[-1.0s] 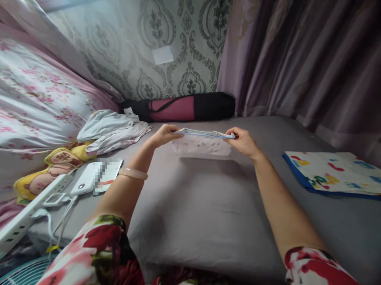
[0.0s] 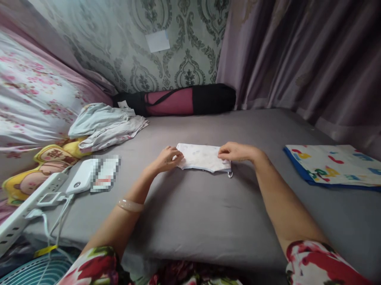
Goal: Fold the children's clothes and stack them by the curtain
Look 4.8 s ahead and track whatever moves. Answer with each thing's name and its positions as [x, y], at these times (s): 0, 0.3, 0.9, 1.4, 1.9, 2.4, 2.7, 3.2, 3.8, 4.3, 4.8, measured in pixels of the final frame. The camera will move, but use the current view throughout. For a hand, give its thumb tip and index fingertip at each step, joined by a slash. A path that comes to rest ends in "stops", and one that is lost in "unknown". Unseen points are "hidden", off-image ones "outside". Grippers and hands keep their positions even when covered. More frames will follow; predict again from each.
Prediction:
left hand: [182, 157]/[184, 159] [196, 156]/[200, 149] [200, 157]/[200, 147] [195, 151]/[196, 145] [192, 150]/[194, 145] [196, 153]/[196, 145] [197, 156]/[196, 148] [193, 154]/[192, 147] [189, 153]/[185, 145] [186, 152]/[182, 145] [187, 154]/[189, 147]
right hand: [219, 157]/[218, 160] [203, 154]/[201, 146] [202, 158]/[202, 147] [201, 157]/[202, 147] [191, 156]/[192, 146] [203, 157]/[204, 147] unknown

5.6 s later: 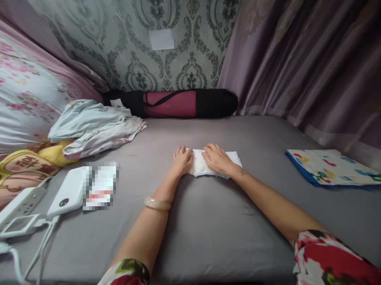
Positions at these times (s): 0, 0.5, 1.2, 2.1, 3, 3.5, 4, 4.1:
white patterned baby garment with blue trim: [207, 163] [207, 163] [207, 163] [207, 163] [210, 163] [210, 163] [258, 160] [276, 159]
left hand: [192, 155]/[192, 151] [183, 151]/[181, 145] [174, 150]/[177, 143] [187, 153]/[183, 153] [189, 157]/[183, 163] [190, 157]/[186, 157] [241, 146]/[238, 140] [253, 146]/[249, 139]
right hand: [203, 154]/[203, 152] [196, 155]/[197, 153] [183, 158]/[186, 148] [209, 159]/[209, 151] [235, 161]/[236, 167] [234, 166]/[233, 165] [280, 166]/[283, 167] [303, 166]/[305, 168]

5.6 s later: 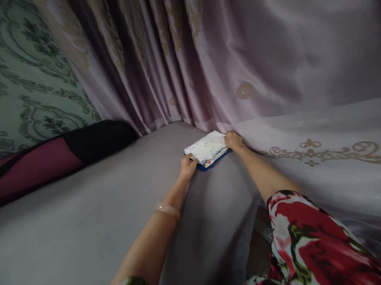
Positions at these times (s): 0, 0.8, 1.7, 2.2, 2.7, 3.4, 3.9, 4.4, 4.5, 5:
white patterned baby garment with blue trim: [207, 147] [161, 166] stops
left hand: [197, 160]/[193, 154] [142, 197]/[145, 192] [38, 260]/[42, 254] [39, 261]/[45, 257] [38, 262]/[43, 258] outside/[3, 272] unknown
right hand: [226, 137]/[226, 136] [185, 153]/[186, 150] unknown

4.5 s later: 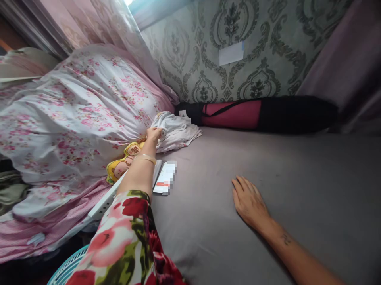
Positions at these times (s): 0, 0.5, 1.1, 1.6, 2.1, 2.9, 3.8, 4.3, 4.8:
white baby shirt with bear print: [169, 125] [180, 118] [222, 136] [247, 150] [283, 174] [290, 190] [281, 197] [282, 186] [297, 188]
left hand: [164, 129]/[161, 129] [176, 97]/[175, 100] [223, 100]/[224, 104] [260, 127]/[258, 131] [269, 144]/[264, 146] [280, 169]/[278, 169] [299, 175]/[294, 181] [274, 160]/[273, 171] [283, 179]/[280, 174]
right hand: [235, 191]/[232, 181] [236, 191]/[232, 181] [244, 182]/[240, 173] [280, 168]/[273, 165] [350, 160]/[333, 160] [342, 172]/[332, 179] [303, 181]/[295, 178] [325, 166]/[320, 171] [346, 164]/[342, 167]

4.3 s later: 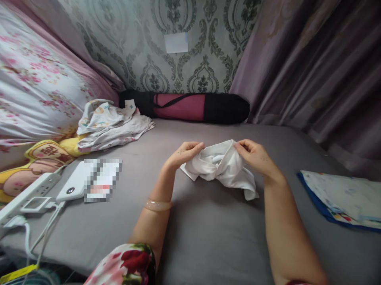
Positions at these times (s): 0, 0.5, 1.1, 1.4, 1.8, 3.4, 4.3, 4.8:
white baby shirt with bear print: [218, 165] [227, 164] [223, 162] [221, 156] [220, 174] [213, 133] [224, 159] [222, 166]
left hand: [204, 144]/[206, 153] [210, 158]/[211, 155] [204, 143]/[202, 145] [196, 127]/[194, 128] [176, 110]/[181, 109] [181, 104]/[181, 107] [178, 107]/[180, 112] [180, 121]/[177, 128]
right hand: [233, 144]/[232, 149] [244, 142]/[244, 145] [243, 143]/[242, 145] [244, 140]/[241, 142] [300, 110]/[280, 115] [261, 105]/[255, 108] [295, 140]/[273, 138] [287, 142]/[269, 149]

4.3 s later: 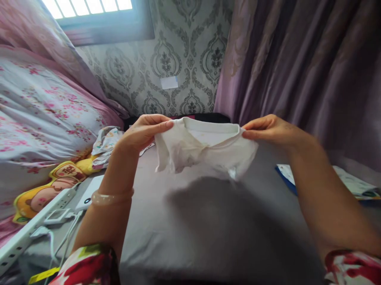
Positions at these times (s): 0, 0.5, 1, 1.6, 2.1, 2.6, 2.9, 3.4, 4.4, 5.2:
white baby shirt with bear print: [205, 150] [205, 154] [203, 135] [203, 177] [205, 197] [201, 175] [200, 170] [200, 172] [199, 168] [199, 168]
left hand: [175, 122]/[176, 126] [176, 131]/[175, 137] [182, 122]/[183, 123] [173, 131]/[175, 131] [187, 161]/[186, 164] [186, 150]/[184, 153] [185, 148]/[185, 149] [190, 149]/[188, 150] [188, 150]/[185, 148] [224, 180]/[223, 175]
right hand: [237, 132]/[232, 135] [234, 134]/[233, 142] [229, 116]/[228, 118] [237, 130]/[235, 134] [218, 161]/[219, 163] [212, 151]/[214, 153] [211, 148]/[212, 150] [208, 148]/[208, 149] [221, 145]/[220, 149] [245, 171]/[245, 170]

